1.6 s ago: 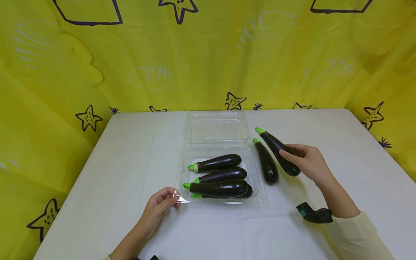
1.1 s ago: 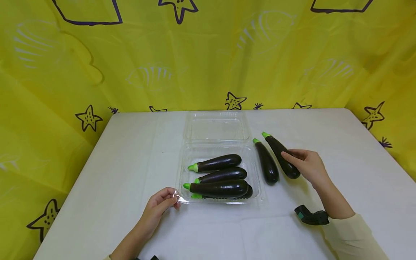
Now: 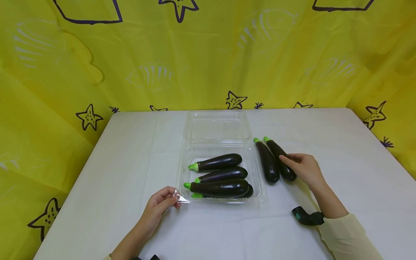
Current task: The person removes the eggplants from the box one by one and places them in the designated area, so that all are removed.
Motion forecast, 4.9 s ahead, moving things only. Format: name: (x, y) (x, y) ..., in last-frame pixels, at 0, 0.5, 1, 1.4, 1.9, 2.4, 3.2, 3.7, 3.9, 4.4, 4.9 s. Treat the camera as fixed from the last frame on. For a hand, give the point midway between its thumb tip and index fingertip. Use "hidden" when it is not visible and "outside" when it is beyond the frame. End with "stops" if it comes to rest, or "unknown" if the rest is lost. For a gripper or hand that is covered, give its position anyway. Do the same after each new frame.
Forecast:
right hand: (287, 156) (285, 157) (284, 159) (284, 159) (288, 155) (285, 150) (265, 156) (252, 165) (247, 168) (235, 176) (230, 181)

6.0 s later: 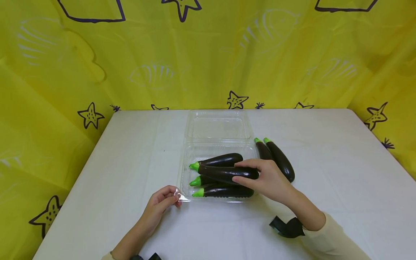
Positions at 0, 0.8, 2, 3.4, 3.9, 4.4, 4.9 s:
dark purple eggplant with green stem: (226, 173) (251, 159) (283, 154) (295, 152) (294, 155) stops
right hand: (238, 174) (263, 161) (298, 157) (309, 155) (306, 157) stops

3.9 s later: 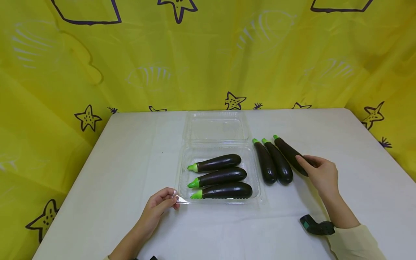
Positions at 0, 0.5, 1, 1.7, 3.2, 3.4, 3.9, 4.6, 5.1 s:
right hand: (304, 157) (301, 159) (302, 159) (305, 153) (266, 164) (261, 167) (245, 179) (236, 190) (236, 191)

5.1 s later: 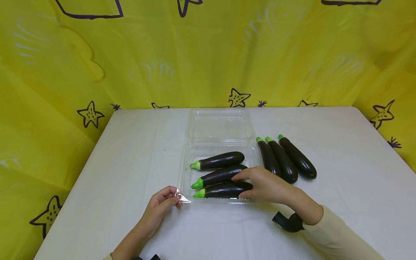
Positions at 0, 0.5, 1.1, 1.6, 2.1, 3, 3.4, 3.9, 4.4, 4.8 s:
dark purple eggplant with green stem: (225, 190) (225, 190) (225, 190) (225, 187) (226, 176) (234, 163) (240, 160) (253, 153) (269, 152) (289, 147)
right hand: (239, 191) (239, 193) (240, 191) (240, 187) (242, 179) (251, 167) (256, 164) (270, 159) (287, 158) (305, 155)

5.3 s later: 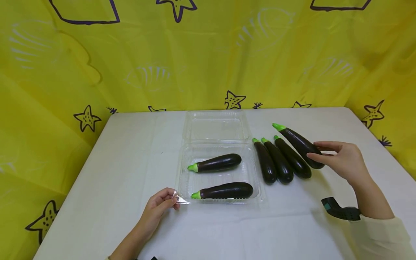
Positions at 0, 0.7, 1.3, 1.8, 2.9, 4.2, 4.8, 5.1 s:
dark purple eggplant with green stem: (300, 144) (307, 151) (309, 154) (306, 155) (304, 155) (301, 153) stops
right hand: (316, 150) (322, 153) (323, 156) (320, 158) (318, 159) (314, 154) (298, 159) (292, 162)

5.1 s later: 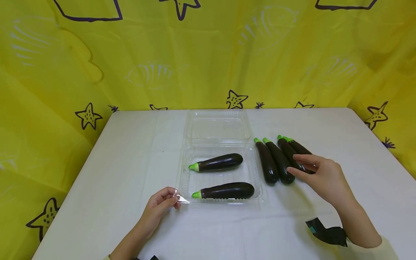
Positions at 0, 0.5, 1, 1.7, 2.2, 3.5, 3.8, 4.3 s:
dark purple eggplant with green stem: (225, 191) (225, 191) (225, 191) (225, 191) (224, 191) (228, 171) (243, 160) (253, 157)
right hand: (294, 163) (286, 168) (269, 174) (248, 183) (243, 188) (247, 174) (259, 167) (270, 165)

